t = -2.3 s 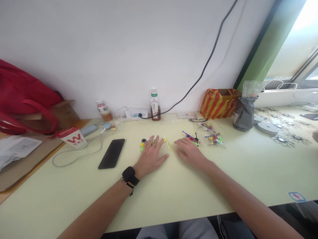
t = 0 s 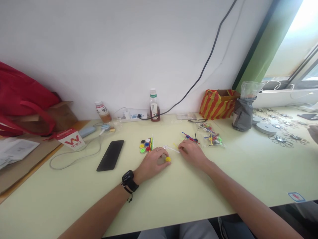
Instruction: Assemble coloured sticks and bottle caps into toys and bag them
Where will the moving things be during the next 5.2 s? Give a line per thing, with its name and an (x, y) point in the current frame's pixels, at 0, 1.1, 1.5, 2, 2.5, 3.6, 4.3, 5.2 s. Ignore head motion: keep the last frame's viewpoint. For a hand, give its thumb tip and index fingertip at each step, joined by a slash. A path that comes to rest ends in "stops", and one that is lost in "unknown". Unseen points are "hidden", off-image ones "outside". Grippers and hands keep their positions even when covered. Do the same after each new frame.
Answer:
yellow bottle cap: (167, 159) (168, 155) (168, 156) (170, 155) (168, 151) (184, 136) hidden hidden
yellow stick: hidden (164, 158) (169, 155) (169, 160) (170, 156) (186, 136) hidden hidden
white bottle cap: (164, 147) hidden hidden hidden hidden hidden (169, 159) (171, 155)
left hand: (169, 163)/(169, 160) (172, 160)/(173, 155) (170, 159)/(170, 156) (171, 158)/(172, 156) (168, 154)/(166, 149) (167, 159)/(171, 149) (165, 159)/(167, 162) (169, 160)/(173, 155)
right hand: (183, 149)/(181, 153) (173, 155)/(169, 155) (173, 153)/(172, 153) (174, 150)/(172, 149) (175, 151)/(174, 156) (187, 140)/(184, 141) (180, 149)/(175, 146) (179, 151)/(178, 154)

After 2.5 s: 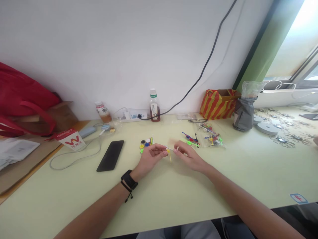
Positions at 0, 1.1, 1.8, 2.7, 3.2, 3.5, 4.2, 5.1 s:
yellow bottle cap: (168, 151) (184, 135) hidden hidden hidden hidden hidden hidden
yellow stick: (170, 156) (186, 135) hidden hidden hidden hidden hidden hidden
white stick: (172, 149) (172, 149) (172, 149) (174, 149) (174, 148) (176, 145) (179, 143) (172, 152)
left hand: (168, 154)/(166, 149) (167, 159)/(171, 149) (165, 159)/(167, 162) (169, 160)/(173, 155) (170, 163)/(173, 160) (169, 164)/(173, 159) (171, 160)/(173, 158) (165, 154)/(168, 155)
right hand: (174, 151)/(174, 156) (186, 140)/(184, 141) (180, 149)/(175, 146) (179, 151)/(178, 154) (181, 148)/(180, 152) (179, 146)/(175, 145) (179, 140)/(179, 143) (179, 152)/(178, 152)

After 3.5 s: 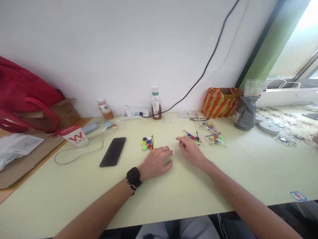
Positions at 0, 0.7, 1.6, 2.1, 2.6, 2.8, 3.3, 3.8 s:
white stick: (177, 142) (181, 141) (173, 150) (174, 150) (170, 151) hidden hidden hidden
left hand: (170, 161)/(174, 156) (173, 157)/(174, 155) (166, 151)/(169, 152) (171, 156)/(175, 154) (170, 153)/(172, 145) (165, 146)/(167, 140) (166, 149)/(151, 156) (169, 152)/(160, 155)
right hand: (180, 144)/(176, 143) (180, 138)/(180, 141) (180, 150)/(179, 150) (179, 150)/(179, 150) (178, 149)/(177, 145) (175, 150)/(183, 157) (189, 138)/(189, 132) (188, 142)/(186, 136)

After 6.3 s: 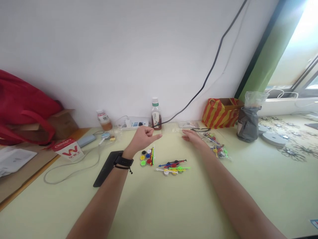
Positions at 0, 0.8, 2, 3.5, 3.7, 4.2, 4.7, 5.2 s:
small clear plastic bag: (174, 130) (173, 129) (164, 136) (166, 133) (169, 132) (167, 131) (166, 129) (169, 134)
left hand: (162, 135)/(146, 135) (164, 138)/(153, 140) (167, 130)/(160, 135) (156, 124)/(156, 132) (159, 127)/(161, 129) (158, 125)/(163, 122) (157, 127)/(164, 122) (155, 120)/(173, 131)
right hand: (183, 131)/(182, 130) (179, 136)/(179, 132) (169, 130)/(169, 128) (180, 131)/(175, 122) (179, 129)/(174, 119) (175, 122)/(181, 129) (174, 124)/(176, 128) (174, 122)/(163, 138)

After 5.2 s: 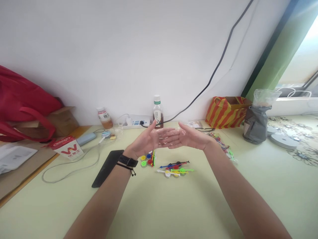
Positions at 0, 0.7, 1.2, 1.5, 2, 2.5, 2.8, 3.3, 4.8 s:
left hand: (157, 120)/(176, 132) (150, 118)/(172, 131) (178, 142)/(173, 120) (182, 157)/(182, 125) (171, 148)/(170, 123) (162, 148)/(170, 123) (165, 148)/(163, 118) (174, 140)/(175, 124) (163, 148)/(162, 149)
right hand: (177, 121)/(164, 139) (180, 119)/(159, 129) (182, 114)/(166, 130) (179, 117)/(166, 130) (178, 120)/(167, 129) (178, 123)/(169, 130) (182, 121)/(172, 127) (184, 122)/(166, 127) (187, 120)/(175, 125)

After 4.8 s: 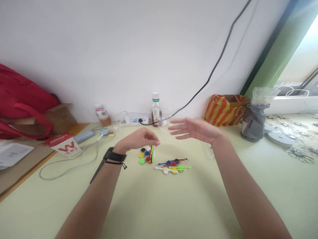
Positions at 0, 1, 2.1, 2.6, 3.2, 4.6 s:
black stick-and-cap toy: (176, 160) (176, 160) (177, 159) (180, 127) (167, 133) (154, 148)
small clear plastic bag: (165, 131) (171, 132) (163, 136) (163, 137) (163, 139) (161, 142)
left hand: (160, 145)/(159, 146) (173, 151)/(177, 123) (161, 147)/(161, 128) (159, 146)/(162, 130) (163, 147)/(166, 129) (160, 140)/(166, 132)
right hand: (184, 117)/(172, 122) (173, 116)/(160, 132) (187, 161)/(185, 160) (187, 128)/(187, 128) (174, 130)/(173, 129) (181, 135)/(182, 138)

